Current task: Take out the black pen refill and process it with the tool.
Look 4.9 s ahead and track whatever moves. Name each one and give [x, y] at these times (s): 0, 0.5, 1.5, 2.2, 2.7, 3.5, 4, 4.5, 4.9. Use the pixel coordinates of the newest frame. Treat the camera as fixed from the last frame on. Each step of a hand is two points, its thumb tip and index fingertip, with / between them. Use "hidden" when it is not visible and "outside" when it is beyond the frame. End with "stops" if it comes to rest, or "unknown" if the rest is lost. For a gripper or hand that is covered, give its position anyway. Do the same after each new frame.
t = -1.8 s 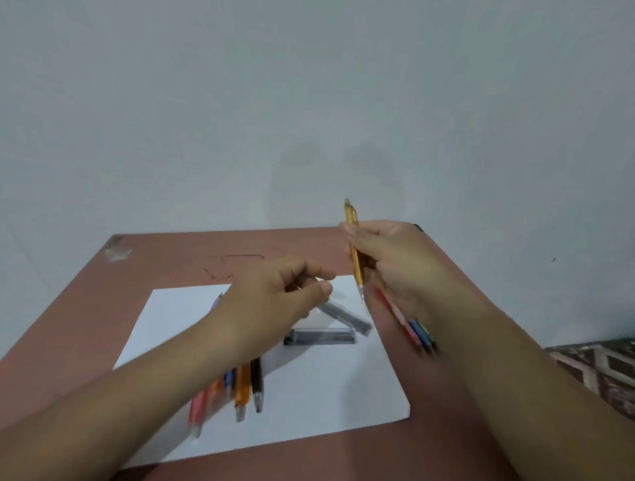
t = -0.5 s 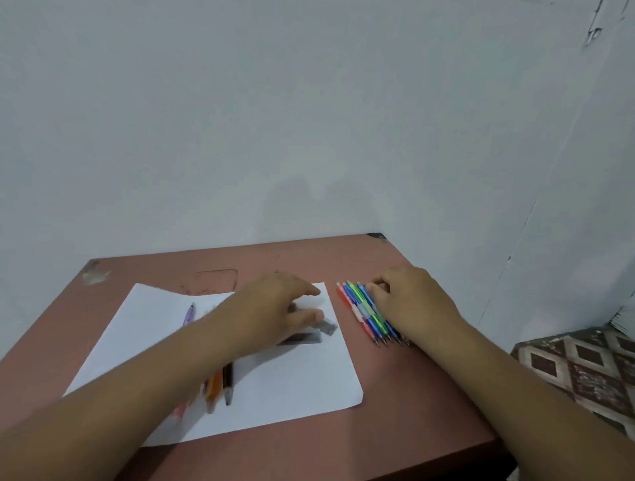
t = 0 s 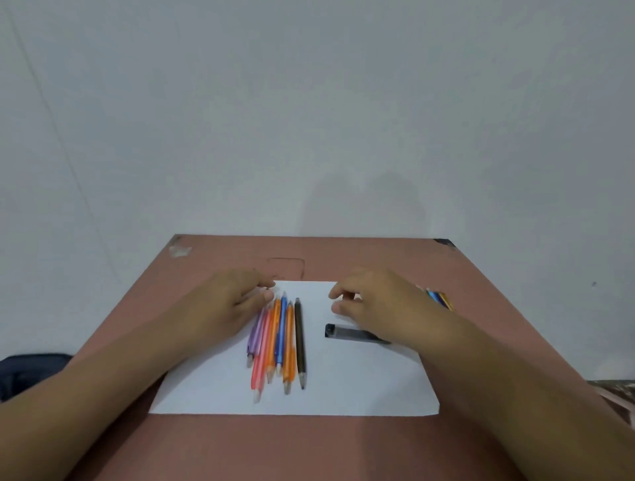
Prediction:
black mechanical pencil: [301, 342] [301, 342] [306, 259] [283, 267] [286, 269] [287, 270] [305, 266] [312, 277] [308, 275]
tiny pencil eraser: hidden hidden hidden [316, 265] [320, 268] [337, 287] stops
left hand: [273, 288]/[278, 288] [268, 284]/[271, 294] [298, 266]/[306, 260] [279, 270]/[287, 267] [282, 273]/[291, 267] [282, 274]/[291, 268] [296, 268]/[304, 258] [298, 274]/[305, 274] [294, 265]/[299, 263]
right hand: [335, 298]/[329, 298] [304, 308]/[291, 304] [335, 251]/[334, 248] [336, 284]/[323, 270] [329, 269]/[322, 266] [340, 283]/[340, 289] [340, 260]/[334, 264] [345, 271]/[340, 277] [332, 340]/[333, 314]

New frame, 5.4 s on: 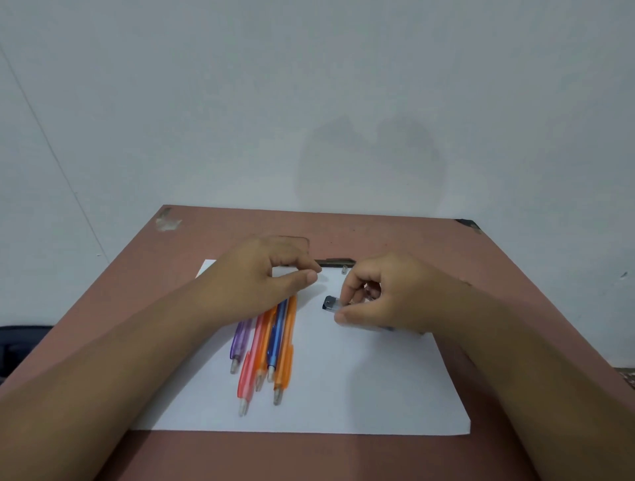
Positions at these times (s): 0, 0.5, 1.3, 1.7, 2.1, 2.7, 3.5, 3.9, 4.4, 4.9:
clear lead case with black cap: [355, 312] [352, 298] [336, 274] [339, 269] [362, 237] [356, 232] [359, 218] [353, 228] [351, 234] [353, 233]
left hand: [316, 270]/[321, 267] [321, 282]/[323, 272] [313, 250]/[328, 243] [305, 237]/[321, 246] [320, 241]/[333, 244] [320, 254]/[335, 245] [314, 236]/[331, 223] [310, 242]/[328, 241] stops
right hand: [337, 313]/[347, 304] [335, 296]/[341, 294] [330, 279]/[325, 265] [334, 280]/[326, 261] [374, 244]/[350, 224] [372, 232]/[346, 223] [389, 214]/[362, 192] [369, 229]/[345, 199] [371, 235]/[343, 206] [371, 236]/[343, 198]

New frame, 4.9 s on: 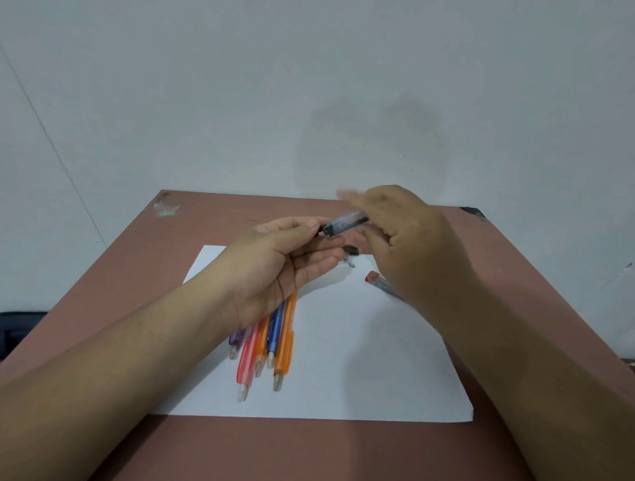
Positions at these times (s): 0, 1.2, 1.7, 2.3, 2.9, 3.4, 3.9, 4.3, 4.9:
clear lead case with black cap: [356, 218] [357, 220] [358, 220] [350, 228] [358, 218] [347, 231] [350, 227] stops
left hand: [312, 226]/[329, 229] [300, 207]/[331, 232] [302, 208]/[334, 235] [316, 229]/[332, 232] [289, 205]/[327, 232] [297, 212]/[327, 235] [309, 235]/[319, 235] [318, 230]/[320, 237] [305, 223]/[312, 227]
right hand: [374, 221]/[346, 181] [372, 233]/[344, 180] [369, 228]/[340, 180] [362, 230]/[336, 206] [370, 221]/[349, 166] [370, 236]/[337, 202] [373, 259]/[340, 209] [373, 261]/[338, 213] [374, 250]/[343, 210]

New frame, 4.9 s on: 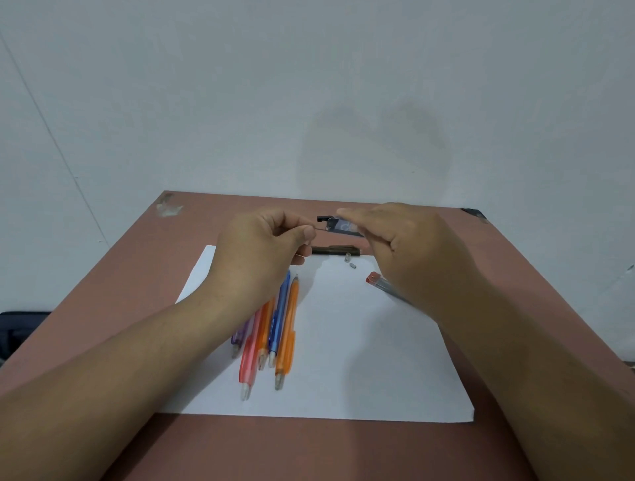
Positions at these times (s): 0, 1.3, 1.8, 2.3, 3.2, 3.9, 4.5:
thin pencil lead: [322, 229] [305, 207] [333, 232] [335, 232] [310, 202] stops
left hand: [307, 224]/[313, 227] [264, 197]/[274, 203] [303, 213]/[311, 220] [307, 211]/[319, 214] [272, 188]/[283, 192] [269, 188]/[281, 192] [272, 192]/[284, 197]
right hand: [375, 251]/[345, 211] [375, 222]/[352, 203] [370, 219]/[352, 203] [360, 220]/[344, 206] [363, 218]/[353, 203] stops

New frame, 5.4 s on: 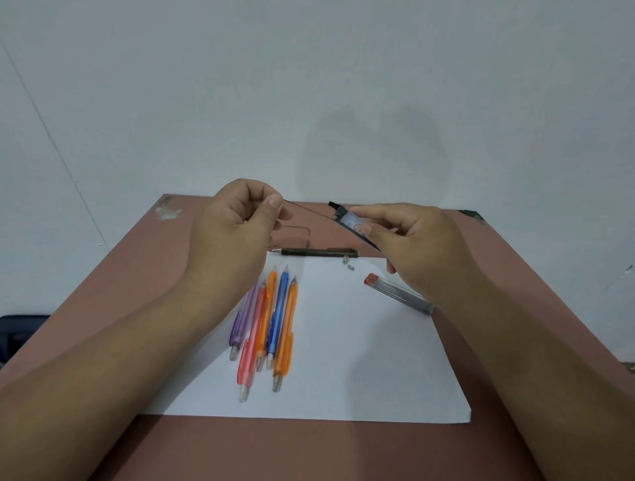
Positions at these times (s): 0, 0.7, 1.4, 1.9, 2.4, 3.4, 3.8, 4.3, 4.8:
clear lead case with black cap: [359, 228] [357, 230] [358, 229] [359, 229] [359, 229] [358, 232] [352, 247] stops
thin pencil lead: [308, 209] [311, 213] [311, 212] [312, 212] [309, 209] [314, 211] [310, 219] stops
left hand: [270, 196]/[282, 200] [276, 199]/[286, 203] [274, 198]/[285, 199] [279, 199]/[290, 196] [274, 196]/[284, 194] [278, 200]/[288, 199] [279, 204]/[290, 205] stops
right hand: [362, 221]/[349, 208] [361, 223]/[346, 212] [360, 224]/[346, 210] [361, 221]/[348, 208] [360, 221]/[348, 210] [360, 224]/[349, 213] [353, 239]/[343, 230] stops

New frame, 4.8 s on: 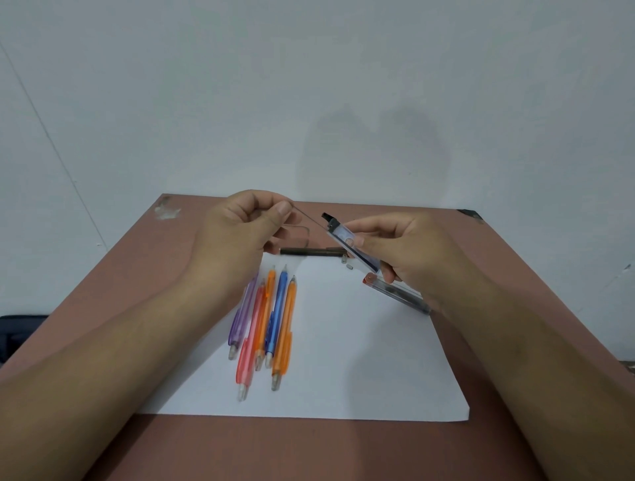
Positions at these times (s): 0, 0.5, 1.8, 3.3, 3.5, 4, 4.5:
clear lead case with black cap: [352, 245] [353, 244] [354, 247] [349, 242] [347, 238] [343, 251] [342, 321]
thin pencil lead: [312, 218] [306, 216] [297, 207] [281, 193] [278, 193] [277, 192] [292, 207]
left hand: [280, 206]/[291, 205] [269, 199]/[283, 198] [259, 189]/[267, 193] [250, 182]/[258, 187] [249, 182]/[257, 189] [243, 181]/[251, 186] [257, 185]/[265, 191]
right hand: [353, 238]/[343, 228] [356, 237]/[344, 227] [353, 238]/[343, 229] [350, 237]/[348, 233] [353, 233]/[349, 198] [350, 244]/[334, 202] [341, 302]/[324, 300]

